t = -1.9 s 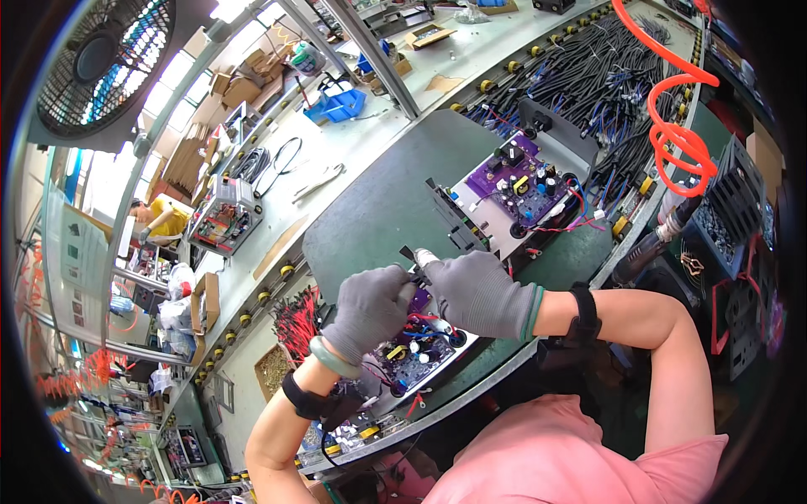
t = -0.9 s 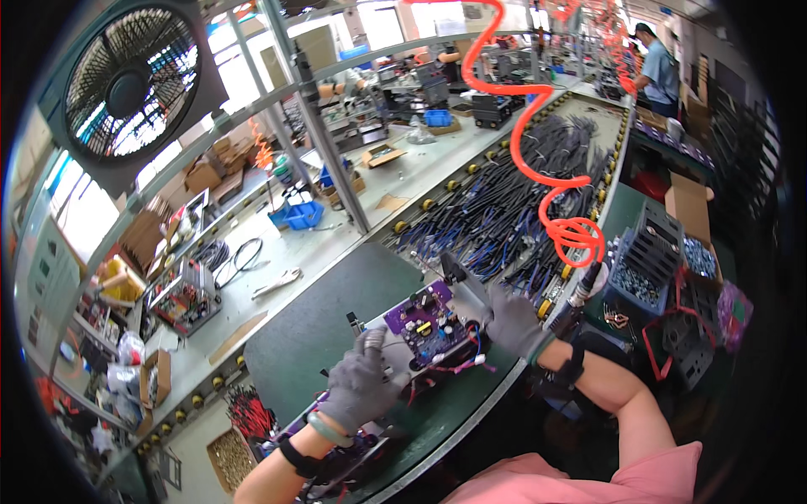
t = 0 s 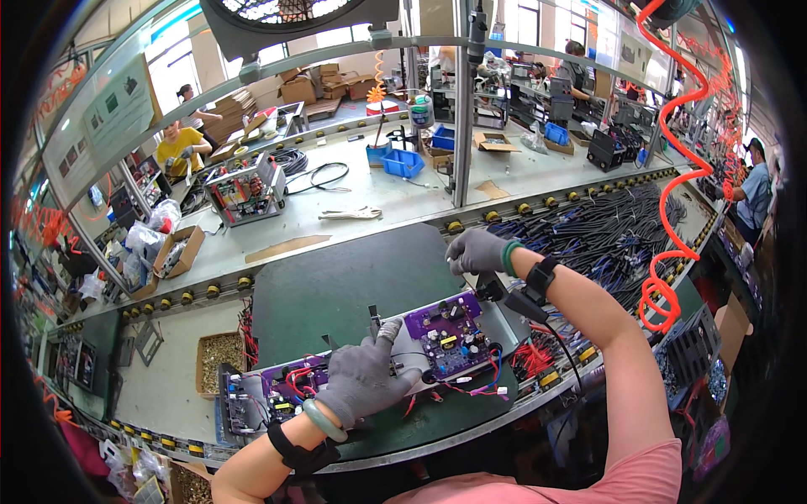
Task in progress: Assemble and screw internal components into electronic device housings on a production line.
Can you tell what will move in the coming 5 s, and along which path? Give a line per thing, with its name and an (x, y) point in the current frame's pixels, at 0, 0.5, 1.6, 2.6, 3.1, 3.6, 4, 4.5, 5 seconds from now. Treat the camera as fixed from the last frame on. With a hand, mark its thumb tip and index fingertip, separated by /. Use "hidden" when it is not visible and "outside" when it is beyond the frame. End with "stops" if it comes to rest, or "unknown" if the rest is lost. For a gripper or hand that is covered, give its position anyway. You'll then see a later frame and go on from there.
left hand: (411, 376)/(389, 324) (398, 374)/(389, 319) (400, 371)/(391, 327) (398, 371)/(386, 327) (483, 323)/(480, 312) (484, 337)/(477, 329) (506, 402)/(485, 390) (500, 392)/(512, 399) (492, 401)/(492, 403)
right hand: (454, 272)/(451, 263) (465, 306)/(455, 303) (473, 293)/(471, 291) (478, 323)/(455, 317) (487, 322)/(495, 317) (487, 322)/(494, 321) (467, 329)/(475, 325) (473, 332)/(475, 329) (475, 325)/(473, 327)

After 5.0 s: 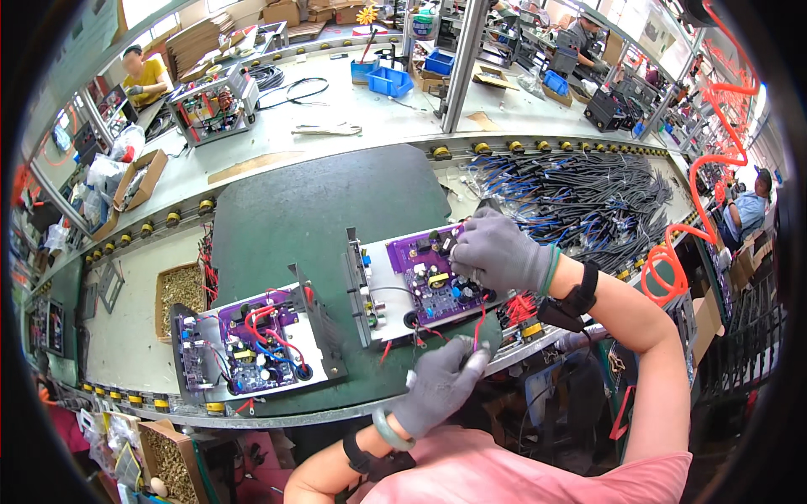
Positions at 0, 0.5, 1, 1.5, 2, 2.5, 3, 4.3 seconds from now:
left hand: (482, 354)/(481, 355) (485, 336)/(478, 340) (483, 352)/(484, 327) (481, 358)/(478, 332) (483, 358)/(481, 336) (480, 354)/(479, 335) (481, 340)/(485, 307) (429, 356)/(445, 332)
right hand: (467, 264)/(465, 266) (493, 341)/(491, 329) (470, 258)/(483, 254) (475, 261)/(486, 255) (481, 267)/(483, 260) (484, 260)/(492, 257) (494, 263)/(493, 258) (445, 308)/(441, 303)

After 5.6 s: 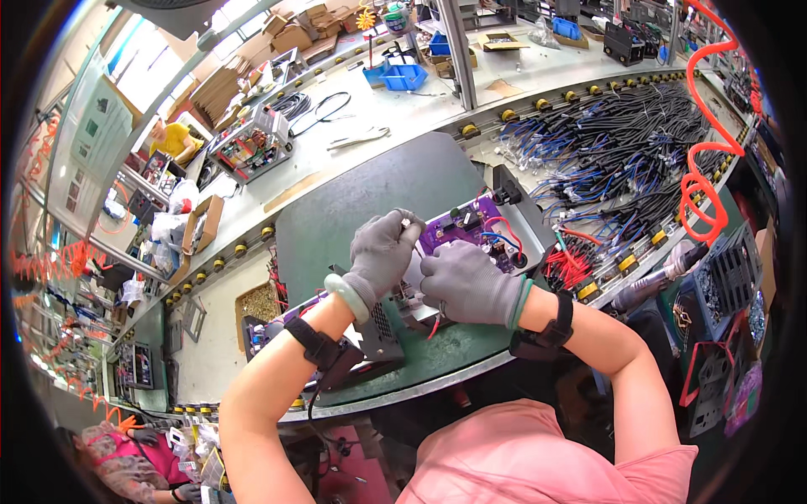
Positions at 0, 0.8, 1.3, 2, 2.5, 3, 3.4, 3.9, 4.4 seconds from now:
left hand: (413, 230)/(413, 227) (405, 241)/(409, 231) (388, 255)/(389, 238) (387, 249)/(385, 231) (384, 259)/(387, 239) (387, 257)/(382, 236) (405, 227)/(400, 225) (379, 240)/(360, 213) (378, 238)/(374, 197)
right hand: (431, 301)/(437, 294) (418, 263)/(417, 249) (400, 259)/(404, 262) (409, 250)/(405, 252) (403, 266)/(407, 266) (410, 253)/(417, 258) (410, 240)/(415, 239) (418, 251)/(417, 247) (410, 261)/(412, 255)

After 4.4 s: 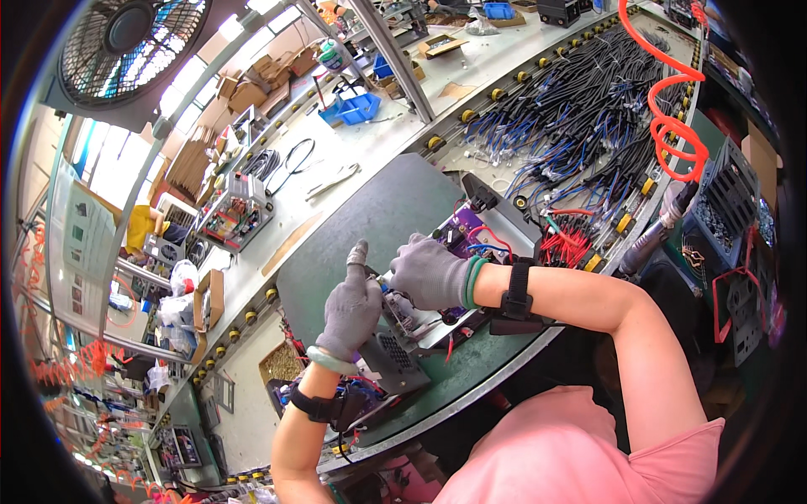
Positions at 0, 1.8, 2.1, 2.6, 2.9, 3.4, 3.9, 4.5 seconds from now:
open metal device chassis with purple circuit board: (456, 265) (536, 185) (531, 192) (459, 275) (461, 270) (458, 276) (456, 278) (450, 270)
short wire with white connectors: hidden (341, 404) (287, 407) (357, 280) (426, 267) (423, 269) (422, 276) (383, 287)
left hand: (371, 282)/(357, 243) (356, 395)/(350, 396) (280, 406)/(282, 404) (355, 273)/(369, 267) (429, 268)/(428, 269) (428, 275)/(423, 274) (436, 278)/(405, 283) (380, 296)/(385, 277)
right hand: (410, 294)/(410, 287) (546, 113)/(554, 119) (546, 121)/(554, 127) (489, 199)/(496, 193) (482, 198)/(495, 196) (482, 199)/(490, 198) (482, 199)/(495, 199) (403, 291)/(403, 283)

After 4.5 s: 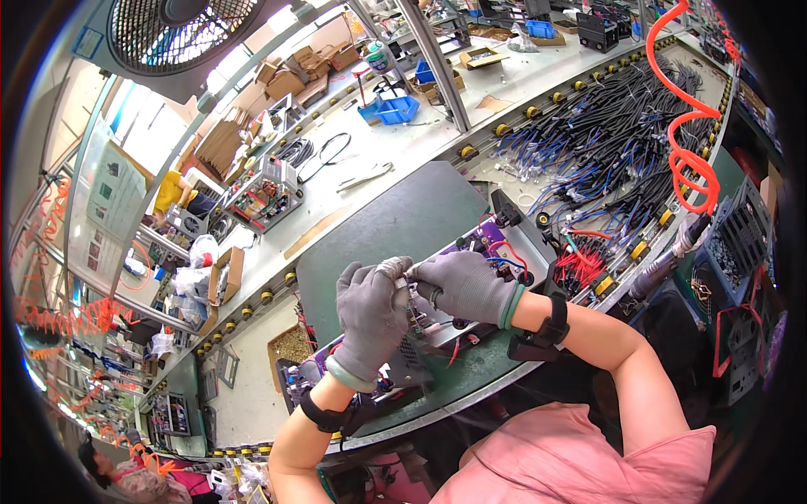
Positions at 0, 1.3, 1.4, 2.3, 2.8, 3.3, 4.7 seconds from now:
open metal device chassis with purple circuit board: (473, 277) (473, 277) (473, 277) (472, 275) (466, 281) (460, 251) (460, 251)
short wire with white connectors: (406, 278) (397, 281) (387, 283) (409, 268) (409, 268) (409, 268) hidden
black power cable with blue and brown leads: hidden hidden hidden (623, 176) (494, 395) (488, 330) (431, 348)
left hand: (402, 287)/(409, 269) (405, 294)/(389, 286) (394, 296)/(381, 287) (396, 268)/(383, 263) (391, 264)/(382, 256) (361, 396)/(349, 367) (401, 378)/(396, 375)
right hand: (423, 286)/(424, 279) (414, 283)/(410, 273) (406, 290)/(400, 276) (612, 182)/(616, 178) (477, 419)/(465, 403) (470, 346)/(473, 334) (433, 362)/(430, 348)

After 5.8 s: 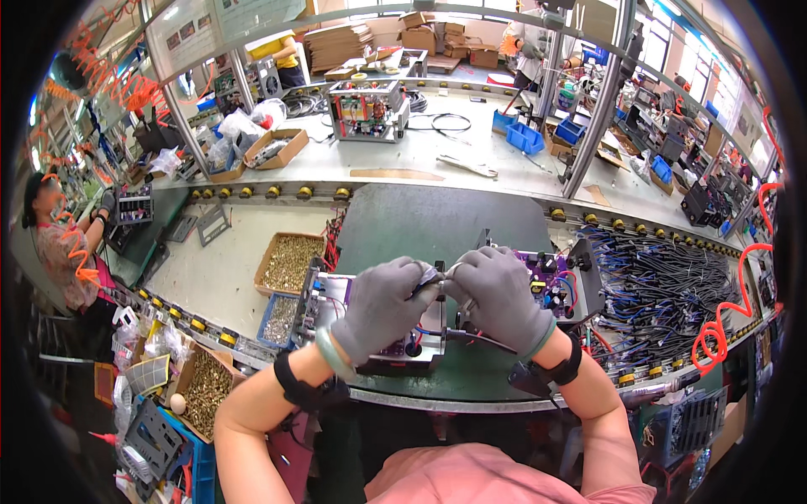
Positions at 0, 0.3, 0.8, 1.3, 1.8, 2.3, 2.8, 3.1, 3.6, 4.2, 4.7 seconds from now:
open metal device chassis with purple circuit board: (376, 318) (371, 315) (374, 315) (376, 310) (375, 313) (377, 310) (397, 307) stops
black power cable with blue and brown leads: (485, 340) (470, 337) (466, 343) (465, 344) (475, 342) (480, 355) (499, 362) (514, 367) stops
black power cable with blue and brown leads: hidden hidden hidden hidden hidden hidden hidden hidden (642, 328) (645, 257) (611, 293)
left hand: (434, 288)/(432, 279) (414, 301)/(409, 300) (416, 304)/(408, 305) (421, 304)/(415, 303) (434, 302)/(430, 292) (410, 299)/(402, 299) (431, 303)/(437, 288) (466, 317)/(483, 270) (468, 313)/(483, 275) (474, 317)/(485, 282) (574, 280)/(593, 245)
right hand: (455, 287)/(457, 279) (437, 326)/(452, 286) (441, 327)/(455, 281) (439, 328)/(454, 281) (451, 300)/(453, 291) (425, 338)/(450, 283) (429, 334)/(447, 282) (582, 273)/(617, 239) (635, 326)/(635, 328) (632, 258)/(633, 247) (599, 293)/(601, 287)

